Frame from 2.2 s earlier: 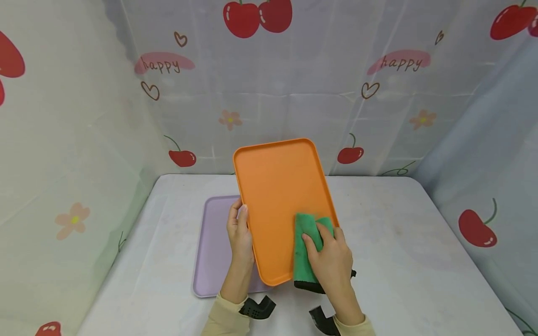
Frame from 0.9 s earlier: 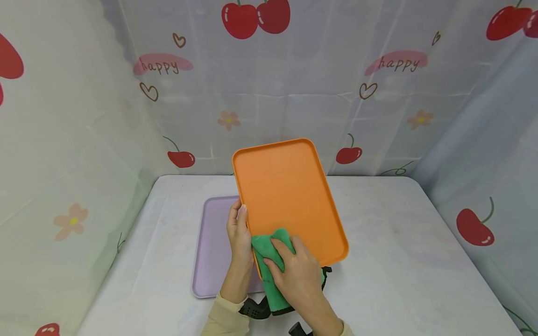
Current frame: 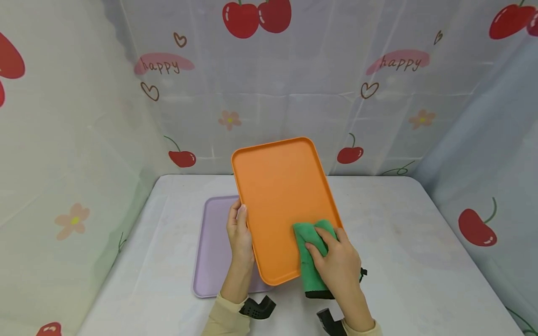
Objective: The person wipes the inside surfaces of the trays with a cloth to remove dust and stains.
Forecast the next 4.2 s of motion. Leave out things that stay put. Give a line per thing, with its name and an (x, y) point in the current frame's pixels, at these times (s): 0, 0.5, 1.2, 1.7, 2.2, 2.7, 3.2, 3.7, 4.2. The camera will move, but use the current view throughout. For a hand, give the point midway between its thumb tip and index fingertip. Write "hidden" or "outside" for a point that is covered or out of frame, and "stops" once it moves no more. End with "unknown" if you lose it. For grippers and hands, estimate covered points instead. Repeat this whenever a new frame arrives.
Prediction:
orange tray: (288, 208) (286, 208) (288, 209) (292, 211) (294, 212) (295, 212) (295, 215) (294, 215) (295, 220)
green cloth: (319, 259) (330, 257) (309, 270) (281, 282) (282, 284) (292, 284) (334, 273) (358, 264) (387, 256)
left hand: (247, 201) (247, 201) (249, 201) (251, 201) (253, 201) (253, 201) (254, 201) (255, 202) (258, 206)
right hand: (313, 237) (328, 233) (305, 247) (274, 261) (272, 266) (284, 266) (328, 255) (354, 245) (387, 236)

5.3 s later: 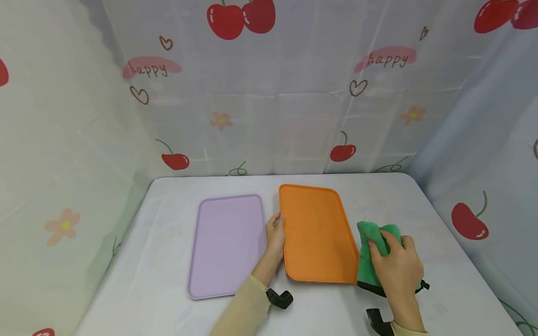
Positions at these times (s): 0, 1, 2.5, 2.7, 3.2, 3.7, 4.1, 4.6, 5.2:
purple tray: (230, 245) (230, 245) (230, 245) (230, 245) (228, 244) (231, 243) (235, 243) (235, 233) (269, 222)
green cloth: (378, 259) (369, 263) (357, 264) (356, 264) (356, 264) (356, 263) (355, 263) (354, 262) (360, 221)
left hand: (284, 215) (260, 214) (195, 236) (197, 237) (196, 235) (199, 223) (201, 221) (196, 212) (223, 200)
right hand: (379, 237) (370, 242) (356, 242) (355, 242) (355, 243) (355, 242) (354, 241) (354, 240) (361, 201)

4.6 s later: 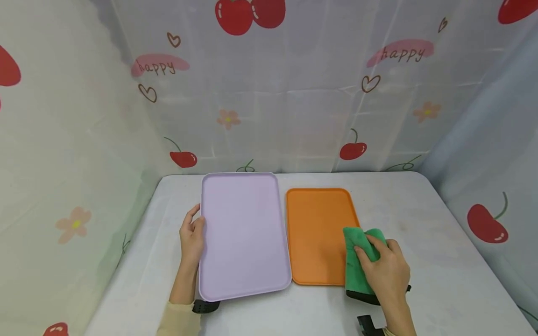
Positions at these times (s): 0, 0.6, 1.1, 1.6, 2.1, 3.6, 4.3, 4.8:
purple tray: (244, 234) (278, 223) (304, 229) (306, 229) (306, 230) (312, 233) (300, 226) (302, 227)
green cloth: (365, 264) (372, 223) (346, 188) (338, 186) (317, 188) (284, 197) (330, 192) (331, 194)
left hand: (204, 211) (230, 199) (255, 202) (258, 205) (261, 205) (263, 207) (252, 206) (253, 205)
right hand: (365, 242) (373, 203) (346, 166) (340, 165) (316, 165) (280, 177) (329, 170) (335, 172)

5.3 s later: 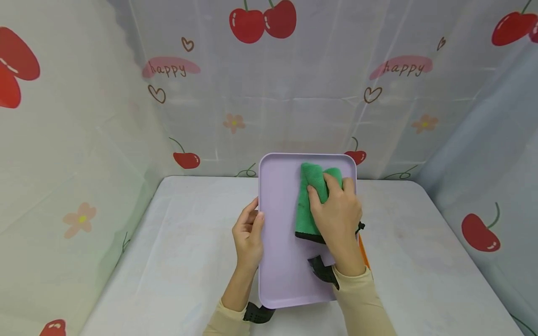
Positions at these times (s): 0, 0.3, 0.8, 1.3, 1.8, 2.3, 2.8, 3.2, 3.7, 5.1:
green cloth: (319, 202) (303, 204) (282, 213) (284, 214) (297, 214) (328, 210) (332, 212) (324, 213) (297, 218) (292, 225)
right hand: (320, 181) (302, 183) (277, 192) (277, 195) (294, 194) (327, 190) (336, 191) (327, 193) (296, 198) (288, 205)

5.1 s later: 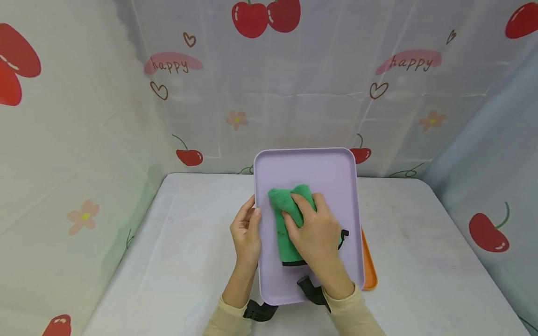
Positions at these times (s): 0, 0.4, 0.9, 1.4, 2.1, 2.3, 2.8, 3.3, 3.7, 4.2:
purple tray: (308, 225) (304, 224) (301, 223) (302, 222) (302, 223) (302, 223) (303, 222) (302, 221) (298, 220) (297, 220)
green cloth: (295, 224) (320, 220) (333, 220) (327, 220) (287, 229) (279, 234) (279, 234) (291, 233) (314, 229) (330, 225)
right hand: (291, 204) (317, 200) (335, 198) (329, 199) (284, 208) (274, 213) (271, 214) (286, 213) (311, 207) (333, 204)

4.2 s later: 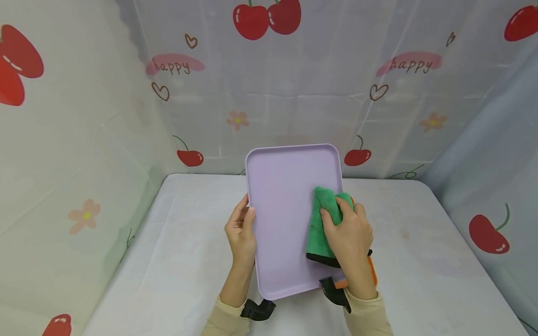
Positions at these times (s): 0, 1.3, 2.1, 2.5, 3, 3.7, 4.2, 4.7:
green cloth: (330, 226) (282, 245) (280, 246) (294, 242) (324, 236) (326, 238) (310, 243) (289, 250)
right hand: (333, 204) (276, 224) (272, 226) (289, 222) (323, 214) (331, 215) (311, 221) (286, 229)

